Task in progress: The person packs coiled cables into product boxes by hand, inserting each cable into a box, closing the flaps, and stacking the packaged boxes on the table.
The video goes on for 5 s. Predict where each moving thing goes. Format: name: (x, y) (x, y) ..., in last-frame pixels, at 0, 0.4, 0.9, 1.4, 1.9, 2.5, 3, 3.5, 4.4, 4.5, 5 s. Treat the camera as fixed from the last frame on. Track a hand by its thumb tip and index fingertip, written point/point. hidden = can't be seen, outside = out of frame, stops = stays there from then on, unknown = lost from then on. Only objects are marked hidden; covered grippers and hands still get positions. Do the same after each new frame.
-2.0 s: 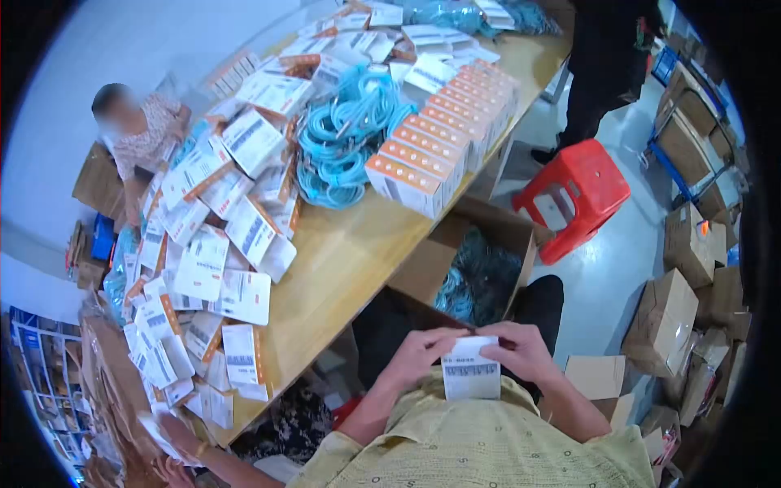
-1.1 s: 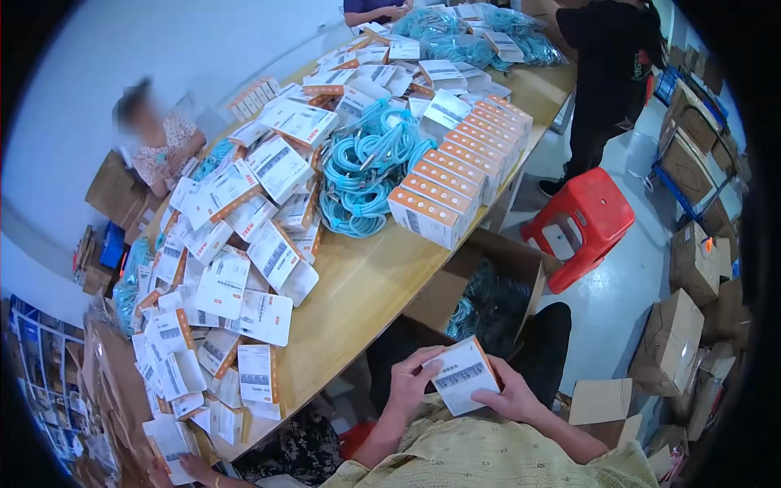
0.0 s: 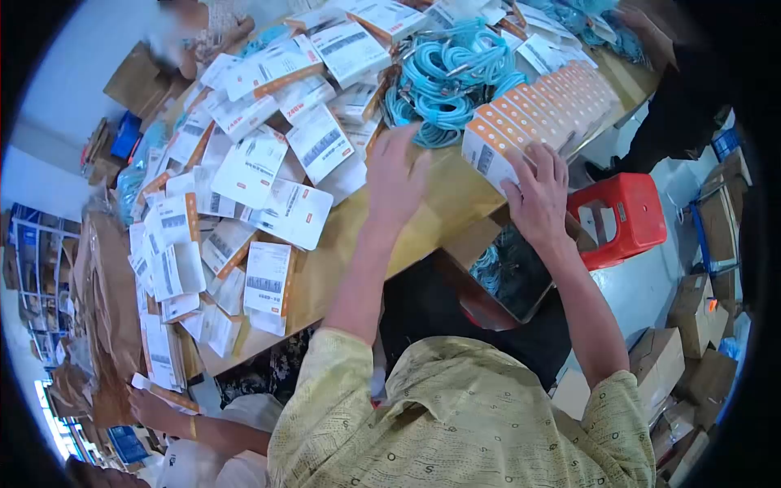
coiled light blue cable: hidden (424, 82) (439, 126) (487, 261) (494, 281) (553, 302) (567, 305) (549, 305) (542, 296) (537, 296) (533, 298)
white and orange product box: (322, 146) (322, 146) (322, 146) (322, 146) (322, 146) (403, 182) (534, 331) (530, 337) (525, 334) (523, 332) (519, 334)
left hand: (427, 161)/(421, 134) (408, 90)/(405, 73) (441, 123)/(446, 88) (494, 232)/(496, 216) (402, 181)/(425, 156) (406, 139)/(406, 137) (535, 295)/(532, 304) (529, 301)/(527, 310) (526, 292)/(521, 304) (522, 290)/(518, 302) (513, 290)/(512, 305)
right hand: (513, 182)/(511, 151) (517, 187)/(515, 151) (521, 187)/(539, 130) (495, 253)/(474, 241) (505, 280)/(486, 266) (554, 316)/(560, 290) (572, 314)/(585, 288) (565, 304)/(567, 292) (555, 303)/(552, 281) (557, 301)/(556, 275) (557, 316)/(549, 289)

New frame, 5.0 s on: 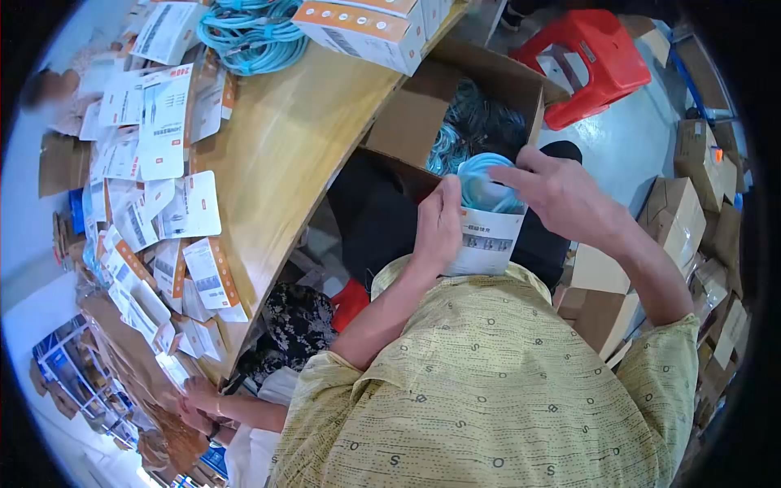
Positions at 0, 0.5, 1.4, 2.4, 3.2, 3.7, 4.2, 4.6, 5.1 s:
white and orange product box: (486, 237) (492, 235) (474, 230) (474, 276) (477, 279) (494, 279) (472, 284) (412, 216) (320, 45)
left hand: (454, 184)/(465, 200) (469, 190)/(474, 201) (451, 225)/(428, 180) (455, 234)/(463, 213) (461, 238)/(473, 221) (470, 237)/(479, 219) (452, 251)/(467, 224) (376, 212)/(371, 176) (354, 82)/(321, 55)
right hand: (531, 201)/(506, 169) (526, 201)/(501, 180) (514, 214)/(515, 175) (503, 237)/(499, 230) (504, 235)/(495, 229) (509, 236)/(500, 226) (500, 261)/(490, 228) (448, 242)/(447, 183) (394, 77)/(374, 43)

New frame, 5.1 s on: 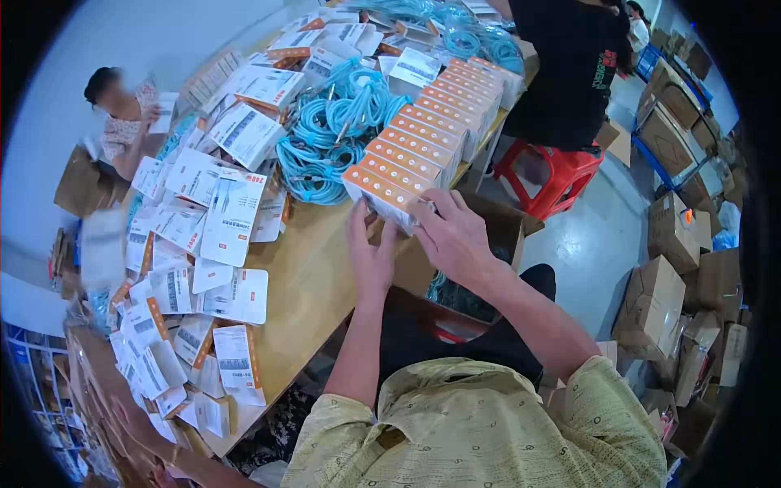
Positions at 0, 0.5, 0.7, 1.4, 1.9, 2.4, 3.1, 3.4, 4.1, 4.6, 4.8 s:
coiled light blue cable: hidden hidden hidden (242, 116) (365, 246) (415, 255) (417, 281) (527, 259) hidden hidden hidden
white and orange product box: (232, 217) (232, 217) (232, 217) (232, 217) (232, 217) (260, 219) (343, 239) (472, 303) (517, 347) (507, 340) (509, 334)
left hand: (393, 227)/(371, 202) (349, 242)/(337, 225) (316, 220)/(305, 203) (233, 106)/(220, 100) (309, 226)/(317, 208) (294, 221)/(259, 183) (289, 302)/(301, 231) (438, 375)/(411, 221) (506, 357)/(497, 319) (500, 362)/(484, 323) (500, 354)/(481, 312)
right hand: (423, 228)/(414, 204) (443, 258)/(437, 234) (445, 281)/(441, 258) (445, 300)/(436, 278) (366, 293)/(374, 221) (434, 254)/(424, 236) (431, 258)/(409, 260) (508, 279)/(501, 248) (510, 306)/(527, 297) (495, 342)/(500, 331) (504, 343)/(504, 326)

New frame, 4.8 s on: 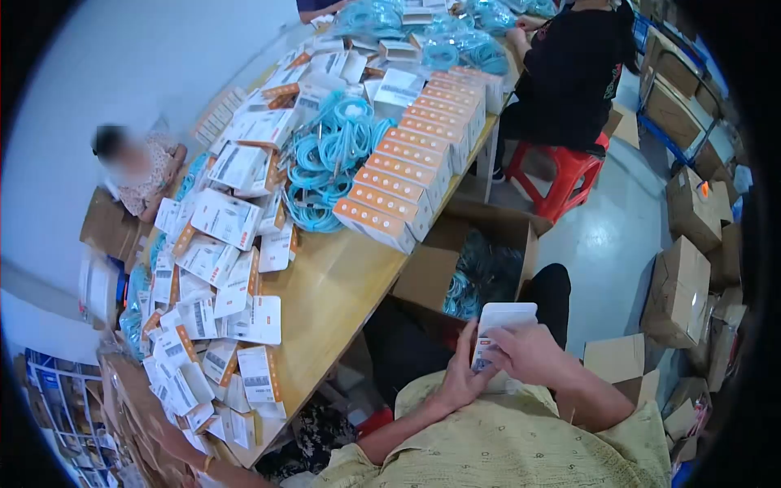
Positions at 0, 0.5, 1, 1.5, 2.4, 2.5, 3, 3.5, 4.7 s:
white and orange product box: (500, 343) (485, 356) (479, 360) (474, 365) (469, 352) (456, 344) (365, 303) stops
left hand: (499, 362)/(478, 321) (479, 360)/(461, 323) (464, 342)/(462, 325) (465, 349)/(468, 336) (456, 362)/(446, 323) (446, 358)/(423, 316) (347, 313)/(319, 298) stops
right hand: (499, 351)/(498, 335) (511, 344)/(511, 323) (503, 334)/(498, 323) (499, 339)/(494, 331) (521, 143)/(499, 116) (516, 110)/(488, 84) (503, 108)/(471, 88) (490, 129)/(460, 111) (451, 187)/(424, 173)

